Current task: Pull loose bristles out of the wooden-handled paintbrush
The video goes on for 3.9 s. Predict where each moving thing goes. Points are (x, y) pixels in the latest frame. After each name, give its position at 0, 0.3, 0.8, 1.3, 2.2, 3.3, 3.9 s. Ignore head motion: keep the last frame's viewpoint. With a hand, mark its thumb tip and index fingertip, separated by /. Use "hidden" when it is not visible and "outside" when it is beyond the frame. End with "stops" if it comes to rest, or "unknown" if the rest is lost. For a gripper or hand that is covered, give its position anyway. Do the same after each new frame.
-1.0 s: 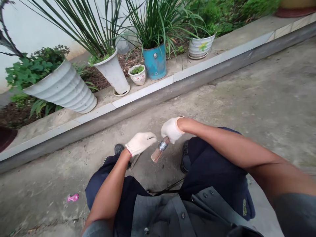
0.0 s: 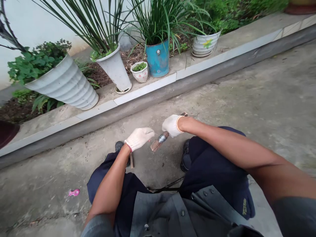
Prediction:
wooden stick with silver wire coil: (165, 136) (162, 136) (157, 117) (166, 139) (164, 137) (165, 139) (157, 117)
left hand: (153, 134)/(151, 140) (155, 132)/(152, 138) (155, 131)/(157, 136) (156, 134)/(154, 141) (153, 133)/(152, 139) (157, 137)/(155, 141) (157, 133)/(156, 140)
right hand: (173, 138)/(172, 136) (171, 138)/(171, 133) (163, 119)/(163, 118) (176, 141)/(175, 137) (173, 136)/(171, 135) (174, 139)/(172, 137) (163, 120)/(164, 118)

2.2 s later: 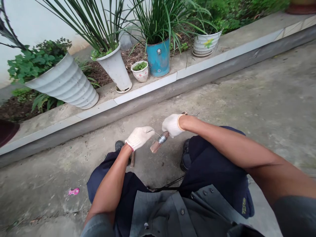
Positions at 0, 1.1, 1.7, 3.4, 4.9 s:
wooden stick with silver wire coil: (164, 136) (165, 138) (157, 116) hidden (157, 120)
right hand: (173, 136)/(171, 134) (174, 139)/(172, 136) (163, 119)/(164, 118) unknown

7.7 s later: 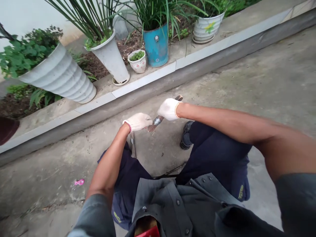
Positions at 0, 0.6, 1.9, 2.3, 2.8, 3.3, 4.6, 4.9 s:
wooden stick with silver wire coil: (159, 119) (156, 104) (156, 108) (161, 109) (164, 124) (157, 110) (159, 103) (166, 115)
left hand: (152, 125)/(148, 129) (154, 114)/(155, 121) (153, 117)/(153, 125) (155, 121)/(154, 128) (154, 120)/(154, 126) (155, 120)/(155, 127) (157, 120)/(160, 124) (157, 121)/(158, 127)
right hand: (166, 118)/(165, 118) (159, 110)/(162, 109) (157, 115)/(161, 114) (166, 109)/(167, 108) (169, 123)/(168, 123) (162, 113)/(164, 113) (164, 107)/(166, 106) (168, 115)/(170, 114)

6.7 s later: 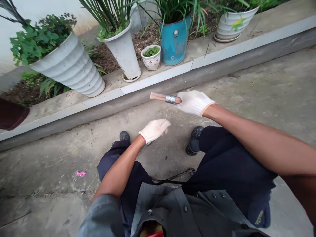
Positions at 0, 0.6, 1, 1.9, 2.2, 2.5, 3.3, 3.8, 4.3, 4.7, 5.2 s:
wooden stick with silver wire coil: (174, 99) (172, 127) (169, 106) (172, 122) (170, 108) (178, 110) (171, 102) (173, 129) (169, 102) (177, 132) (174, 112)
thin wooden stick with a little wire: (143, 146) (144, 144) (148, 143) (146, 142) (148, 143) (147, 142) hidden hidden hidden hidden (135, 125)
left hand: (169, 123)/(169, 129) (162, 121)/(159, 127) (167, 119)/(168, 125) (163, 118)/(161, 123) (165, 117)/(166, 122) (169, 124)/(170, 128) (167, 120)/(169, 125) (162, 125)/(161, 129) (164, 120)/(165, 126) (163, 126)/(163, 130) (169, 124)/(169, 130)
right hand: (174, 104)/(180, 105) (180, 129)/(180, 129) (172, 114)/(175, 112) (179, 126)/(179, 124) (173, 115)/(177, 114) (182, 109)/(183, 110) (175, 109)/(178, 109) (182, 128)/(182, 128) (171, 109)/(176, 108) (186, 131)/(186, 130) (177, 115)/(180, 115)

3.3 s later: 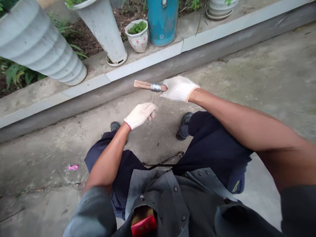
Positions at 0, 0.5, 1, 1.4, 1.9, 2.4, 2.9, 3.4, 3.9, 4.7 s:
wooden stick with silver wire coil: (159, 88) (162, 116) (157, 88) (166, 119) (162, 98) (169, 125) (158, 100) (167, 120) (157, 99) (165, 115)
thin wooden stick with a little wire: hidden hidden hidden hidden (122, 114) (120, 114) (120, 112) (121, 109) (121, 105) (123, 101)
left hand: (155, 107)/(158, 112) (151, 112)/(149, 117) (152, 107)/(153, 114) (151, 113)/(152, 118) (157, 111)/(158, 117) (158, 120)/(159, 123) (155, 113)/(156, 118) (159, 121)/(158, 124) (154, 112)/(156, 117) (156, 116)/(159, 118)
right hand: (163, 95)/(166, 95) (171, 115)/(171, 115) (159, 94)/(164, 94) (175, 117)/(175, 116) (166, 101)/(169, 101) (178, 123)/(178, 123) (163, 104)/(166, 105) (175, 118)/(175, 119) (158, 108)/(165, 107) (171, 121)/(173, 119)

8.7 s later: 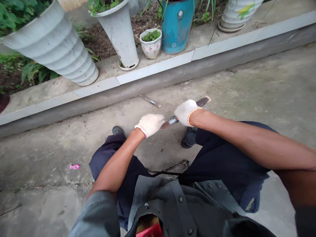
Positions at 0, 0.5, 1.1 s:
wooden stick with silver wire coil: (178, 118) (175, 98) (180, 130)
thin wooden stick with a little wire: (151, 101) (154, 100) (158, 99)
left hand: (164, 122)/(162, 125) (166, 117)/(167, 119) (168, 124)/(168, 125)
right hand: (181, 120)/(181, 120) (175, 107)/(183, 106) (188, 132)/(189, 128)

